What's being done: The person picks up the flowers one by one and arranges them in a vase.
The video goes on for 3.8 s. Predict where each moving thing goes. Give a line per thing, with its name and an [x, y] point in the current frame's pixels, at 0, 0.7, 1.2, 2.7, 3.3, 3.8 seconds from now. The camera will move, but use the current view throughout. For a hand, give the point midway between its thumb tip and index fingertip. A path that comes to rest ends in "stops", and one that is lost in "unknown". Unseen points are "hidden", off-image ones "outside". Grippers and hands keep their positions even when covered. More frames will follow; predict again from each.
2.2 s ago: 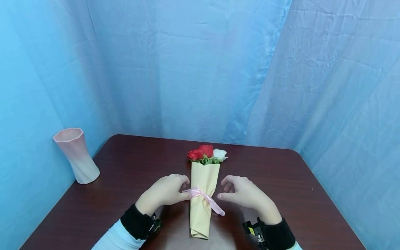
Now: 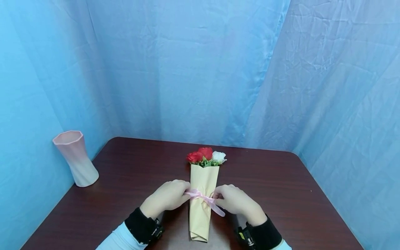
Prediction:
left hand: [190, 196] [189, 195] [189, 195] [190, 190] [192, 188] unknown
right hand: [215, 202] [219, 196] [214, 203] [217, 195] [221, 197] unknown

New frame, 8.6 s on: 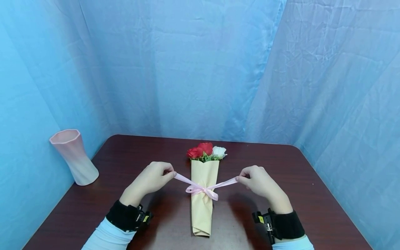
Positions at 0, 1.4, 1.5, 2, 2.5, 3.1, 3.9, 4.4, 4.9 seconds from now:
left hand: [177, 175] [172, 172] [171, 172] [170, 171] [169, 171] [168, 173] [164, 172] [161, 170] [154, 167]
right hand: [240, 181] [245, 176] [245, 176] [248, 175] [252, 173] [259, 172] [265, 171] [267, 171] [270, 171]

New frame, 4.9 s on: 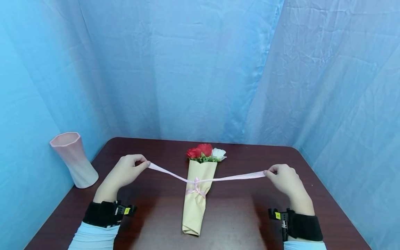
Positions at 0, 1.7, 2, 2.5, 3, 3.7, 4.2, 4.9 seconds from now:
pink ribbon: [197, 183] [198, 192] stops
left hand: [150, 165] [139, 168] [141, 165] [147, 165] [159, 169] [174, 178] [183, 185] [191, 191]

